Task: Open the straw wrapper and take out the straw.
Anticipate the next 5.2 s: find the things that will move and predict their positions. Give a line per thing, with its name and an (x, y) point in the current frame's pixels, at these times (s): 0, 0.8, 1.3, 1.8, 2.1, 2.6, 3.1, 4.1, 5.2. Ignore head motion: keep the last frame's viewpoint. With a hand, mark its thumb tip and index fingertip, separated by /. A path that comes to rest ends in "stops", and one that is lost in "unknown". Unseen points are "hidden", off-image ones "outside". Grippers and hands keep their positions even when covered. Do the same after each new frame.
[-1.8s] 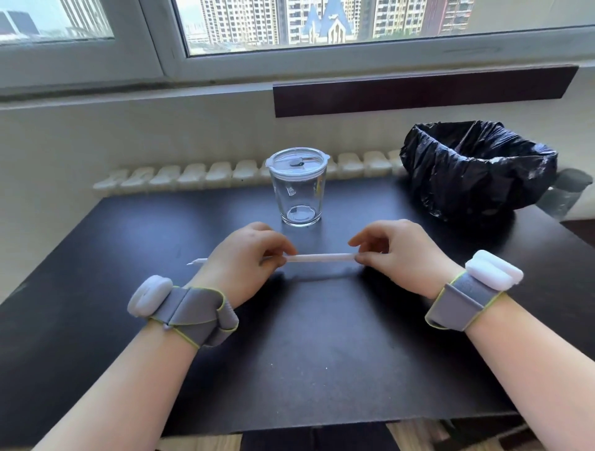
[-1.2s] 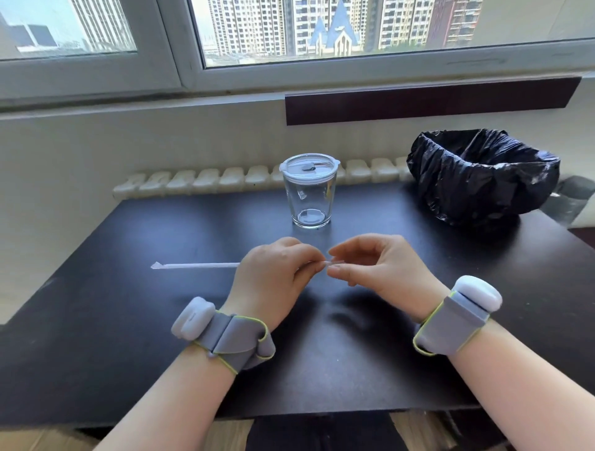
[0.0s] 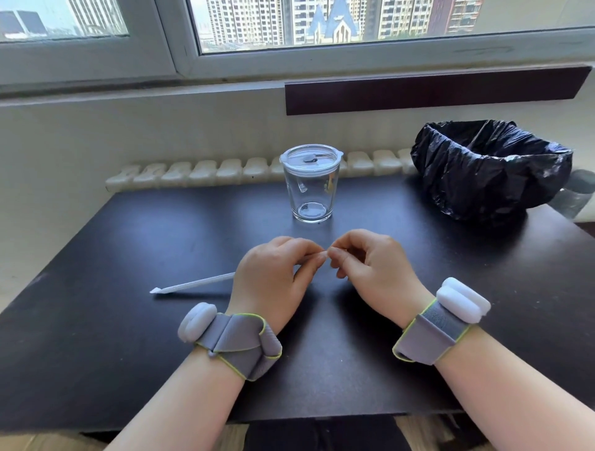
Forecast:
white paper straw wrapper: (240, 274) (239, 271) (238, 280) (234, 292) (235, 290) (233, 275) (227, 271) (301, 247) (312, 252)
small white wrapper tip: hidden hidden hidden hidden hidden hidden (340, 252) (344, 281) (344, 281)
left hand: (324, 253)/(322, 256) (327, 249)/(325, 252) (324, 251)/(320, 257) (321, 261)/(319, 265) (323, 256)/(322, 261) (324, 242)/(319, 245) (316, 218)/(325, 211) (326, 225)/(330, 230) (341, 224)/(340, 246)
right hand: (331, 250)/(329, 258) (332, 247)/(331, 253) (330, 250)/(327, 250) (328, 258)/(325, 263) (328, 254)/(327, 262) (333, 241)/(332, 248) (337, 250)/(338, 251) (341, 194)/(338, 198) (343, 201)/(334, 213)

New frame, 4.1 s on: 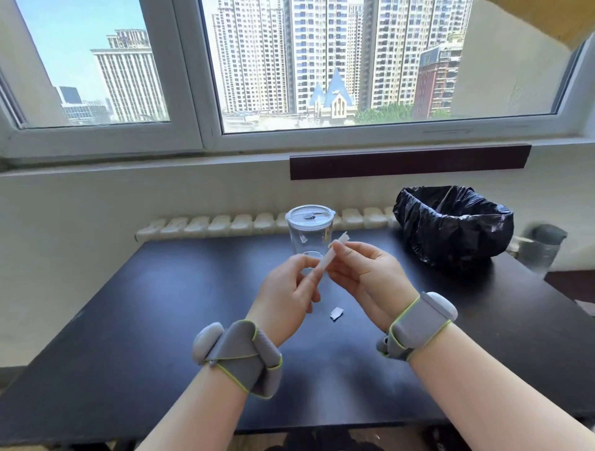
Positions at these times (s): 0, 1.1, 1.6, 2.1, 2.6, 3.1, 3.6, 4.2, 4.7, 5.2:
white paper straw wrapper: (302, 284) (310, 288) (316, 284) (309, 285) (291, 298) (283, 293) (274, 308) (280, 301) (278, 296) (259, 311)
translucent bendy straw: hidden hidden hidden hidden (342, 260) (351, 259) (361, 260) (372, 254) (383, 250) (389, 252)
left hand: (321, 267)/(324, 271) (333, 267)/(333, 284) (325, 275)/(332, 298) (319, 278)/(321, 296) (331, 271)/(329, 284) (315, 278)/(314, 290) (326, 279)/(319, 290) (325, 277)/(321, 285) (303, 281)/(306, 291) (294, 293)/(291, 294)
right hand: (332, 244)/(330, 247) (333, 249)/(327, 258) (340, 242)/(334, 253) (351, 239)/(341, 248) (346, 246)/(337, 255) (376, 235)/(364, 243) (345, 261)/(345, 264) (354, 255)/(350, 259) (381, 241)/(377, 248) (385, 243)/(382, 248)

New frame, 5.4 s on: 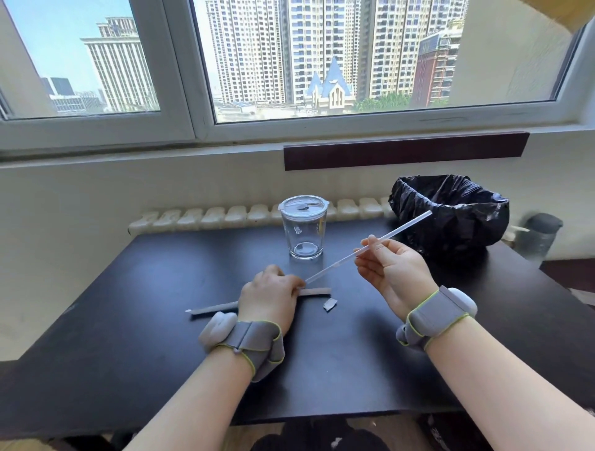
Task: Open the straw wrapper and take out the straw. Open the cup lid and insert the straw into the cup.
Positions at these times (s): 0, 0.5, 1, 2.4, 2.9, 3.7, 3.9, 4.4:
white paper straw wrapper: (258, 301) (267, 292) stops
translucent bendy straw: (369, 245) (355, 247) (326, 274) (331, 237) (327, 236) (331, 247) (333, 254) (335, 251)
left hand: (298, 285)/(303, 279) (319, 273)/(318, 273) (297, 275)/(300, 274) (299, 209)/(299, 207) (295, 209)/(300, 205) (297, 214)/(298, 209) stops
right hand: (367, 235)/(362, 242) (350, 237)/(345, 245) (339, 268)/(338, 251) (300, 201)/(301, 203) (302, 195)/(305, 199) (319, 201)/(315, 203) (324, 207)/(318, 211) (326, 214)/(314, 214)

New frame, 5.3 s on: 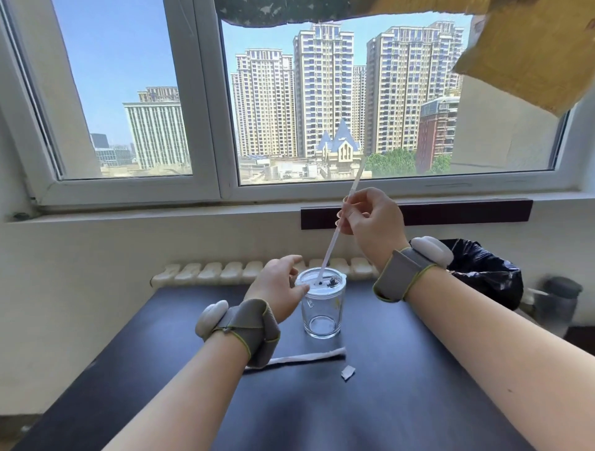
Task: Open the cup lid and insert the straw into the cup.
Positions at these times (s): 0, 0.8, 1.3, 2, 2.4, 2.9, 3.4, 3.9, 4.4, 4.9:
translucent bendy straw: (343, 220) (342, 223) (339, 228) (323, 270) (324, 269) (325, 268) (326, 266) (325, 268) (325, 273) (327, 274)
left hand: (309, 282)/(300, 252) (337, 298)/(305, 261) (337, 297)/(307, 265) (342, 297)/(318, 287) (335, 281)/(308, 260) (327, 267)/(327, 266) (328, 258)/(330, 259) (327, 252)/(327, 257) (326, 251)/(326, 256) (326, 252)/(327, 252)
right hand: (346, 206)/(346, 204) (346, 209)/(345, 208) (338, 223)/(337, 221) (320, 261)/(320, 259) (320, 260)/(321, 258) (322, 243)/(322, 239) (323, 239)/(324, 237) (323, 242)/(328, 242) (331, 253)/(334, 254) (329, 249)/(335, 260)

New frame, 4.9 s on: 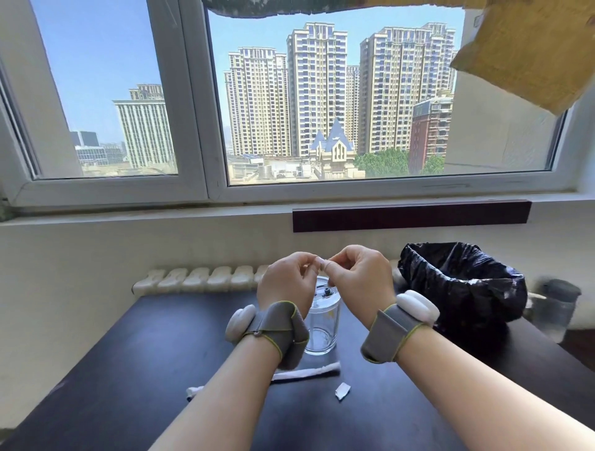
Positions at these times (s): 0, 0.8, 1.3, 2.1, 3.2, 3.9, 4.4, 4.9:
translucent bendy straw: (319, 284) (317, 287) (314, 285) (315, 291) (315, 287) (314, 287) (315, 281) (312, 266)
glass cup with lid: (320, 315) (320, 315) (320, 315) (320, 315) (320, 315) (318, 317) (318, 308) (313, 287)
left hand: (318, 259)/(320, 259) (317, 262)/(321, 254) (316, 265)/(316, 263) (318, 265)/(320, 267) (319, 286)/(307, 265) (322, 327)/(300, 275) (326, 308)/(298, 263) (318, 289)/(297, 254)
right hand: (322, 257)/(328, 269) (328, 261)/(328, 267) (326, 259)/(326, 260) (310, 262)/(311, 259) (314, 278)/(320, 260) (304, 315)/(331, 272) (310, 307)/(331, 274) (308, 286)/(332, 256)

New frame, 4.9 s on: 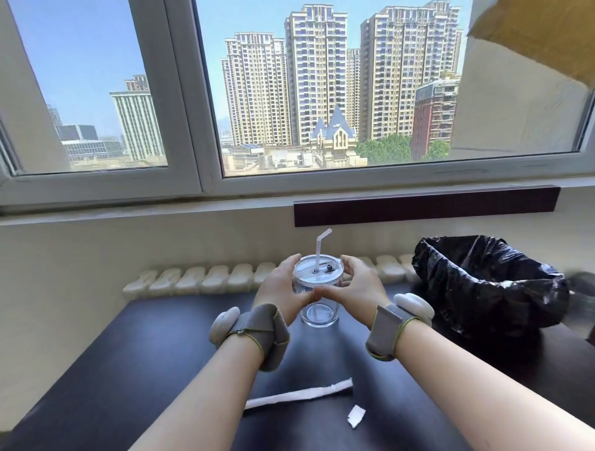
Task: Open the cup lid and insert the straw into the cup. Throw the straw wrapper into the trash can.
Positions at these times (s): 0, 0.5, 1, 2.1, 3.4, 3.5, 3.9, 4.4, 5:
white paper straw wrapper: (277, 398) (277, 398) (277, 398) (306, 386) (327, 418) (335, 416) (305, 394) (312, 379) (334, 363)
left hand: (325, 293)/(300, 253) (320, 292)/(288, 251) (301, 363)/(298, 342) (305, 379)/(308, 382) (347, 373)/(359, 385) (356, 382)/(361, 400) (323, 359)/(334, 367) (301, 334)/(331, 342) (331, 332)/(332, 334)
right hand: (313, 291)/(339, 254) (314, 289)/(339, 260) (317, 353)/(333, 338) (338, 382)/(325, 367) (331, 351)/(334, 355) (335, 343)/(336, 346) (327, 363)/(320, 360) (302, 376)/(306, 357) (326, 366)/(328, 341)

